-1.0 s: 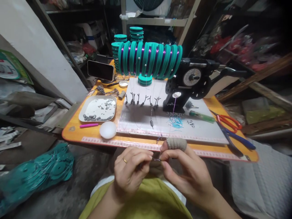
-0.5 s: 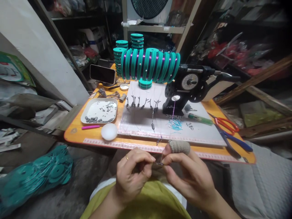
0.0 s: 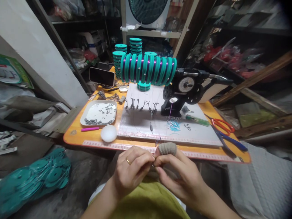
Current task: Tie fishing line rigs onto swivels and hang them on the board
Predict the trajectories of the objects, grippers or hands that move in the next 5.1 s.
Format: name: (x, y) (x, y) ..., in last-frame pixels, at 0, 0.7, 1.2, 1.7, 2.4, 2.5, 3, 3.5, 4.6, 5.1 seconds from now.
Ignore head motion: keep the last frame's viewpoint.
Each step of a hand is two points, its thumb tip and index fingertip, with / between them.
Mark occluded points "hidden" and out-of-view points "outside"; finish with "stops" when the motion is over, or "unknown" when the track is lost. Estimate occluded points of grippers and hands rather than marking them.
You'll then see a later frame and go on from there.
pink-handled needle tool: (91, 129) (91, 129) (89, 146) (87, 167) (94, 160) (93, 159) (108, 164) (126, 171) hidden hidden
fishing line rig with swivel: (153, 164) (135, 170) (140, 167) (131, 159) (126, 153) (128, 154) (135, 151) (148, 149) (132, 173) (129, 169)
left hand: (148, 161)/(155, 160) (114, 153)/(116, 152) (96, 145)/(94, 134) (104, 152)/(105, 143) (88, 149)/(92, 150) (87, 149)/(93, 150) (116, 157)/(120, 154) (139, 158)/(141, 156) (144, 192)/(134, 195) unknown
right hand: (160, 168)/(157, 168) (143, 172)/(138, 174) (146, 167)/(143, 170) (139, 160)/(136, 161) (132, 154)/(130, 155) (133, 155)/(131, 155) (139, 152)/(137, 152) (150, 150)/(151, 150) (140, 169)/(133, 164) (187, 134)/(176, 128)

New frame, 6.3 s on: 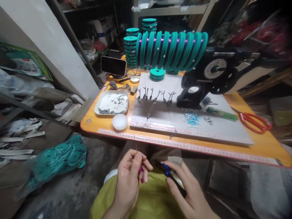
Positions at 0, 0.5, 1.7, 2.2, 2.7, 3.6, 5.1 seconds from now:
pink-handled needle tool: (141, 170) (143, 164) (145, 185) hidden hidden hidden hidden
blue-handled pliers: (169, 172) (164, 168) (159, 169) (158, 175) (194, 165) (264, 144) (264, 144)
fishing line rig with swivel: (142, 156) (148, 157) (144, 160) (143, 165) (143, 164) (156, 138) (148, 148)
left hand: (143, 151)/(143, 160) (144, 156)/(146, 159) (134, 150)/(138, 172) (130, 159)/(135, 179) (135, 159)/(140, 178) (157, 137)/(157, 154) (138, 144)/(141, 153)
right hand: (169, 178)/(163, 163) (160, 173)/(157, 161) (152, 176)/(152, 176) (155, 185)/(156, 179) unknown

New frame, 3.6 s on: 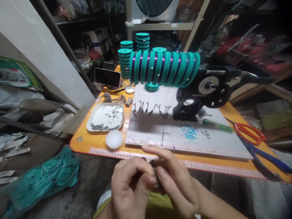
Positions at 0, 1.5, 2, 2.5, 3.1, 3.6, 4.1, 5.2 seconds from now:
pink-handled needle tool: hidden hidden (148, 218) outside (147, 218) (148, 218) (152, 178) (101, 138)
red-handled scissors: (246, 132) (246, 132) (247, 128) (224, 159) outside outside (243, 131) (246, 132)
fishing line rig with swivel: (155, 172) (146, 183) (142, 184) (153, 191) (152, 193) (152, 192) (157, 179) (159, 112)
left hand: (156, 176)/(157, 191) (134, 179)/(138, 187) (150, 194)/(138, 180) (156, 188)/(155, 194) (152, 193)/(153, 193) (152, 189)/(153, 189) (155, 177)/(158, 178) (95, 138)/(100, 137)
right hand: (156, 172)/(141, 148) (171, 162)/(149, 151) (252, 131)/(251, 126) unknown

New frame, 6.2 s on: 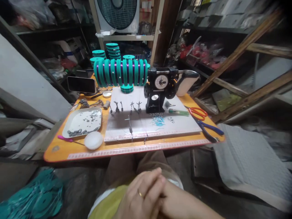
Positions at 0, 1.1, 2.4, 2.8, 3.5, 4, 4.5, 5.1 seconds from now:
small swivel with blue sleeve: hidden (164, 161) (149, 161) (144, 164) (142, 166) stops
left hand: (158, 200)/(165, 184) (163, 166)/(163, 161) (142, 166)/(139, 170) (141, 167)/(142, 169) (139, 170)/(139, 170) stops
right hand: (145, 199)/(152, 214) (166, 159)/(166, 160) (147, 161)/(149, 162) (146, 159)/(143, 162) (143, 160)/(140, 162) (143, 161)/(138, 163) (143, 161)/(139, 163) (143, 161)/(142, 165)

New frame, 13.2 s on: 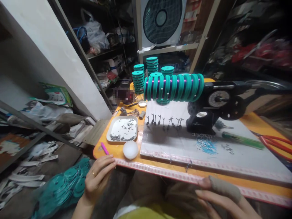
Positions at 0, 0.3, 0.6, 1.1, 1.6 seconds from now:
pink-handled needle tool: (105, 150) (126, 171) (163, 208) (163, 203) hidden
left hand: (110, 168)/(118, 165) (147, 192)/(153, 189) (174, 192)/(179, 196) (179, 195)/(183, 197) (175, 193)/(180, 198)

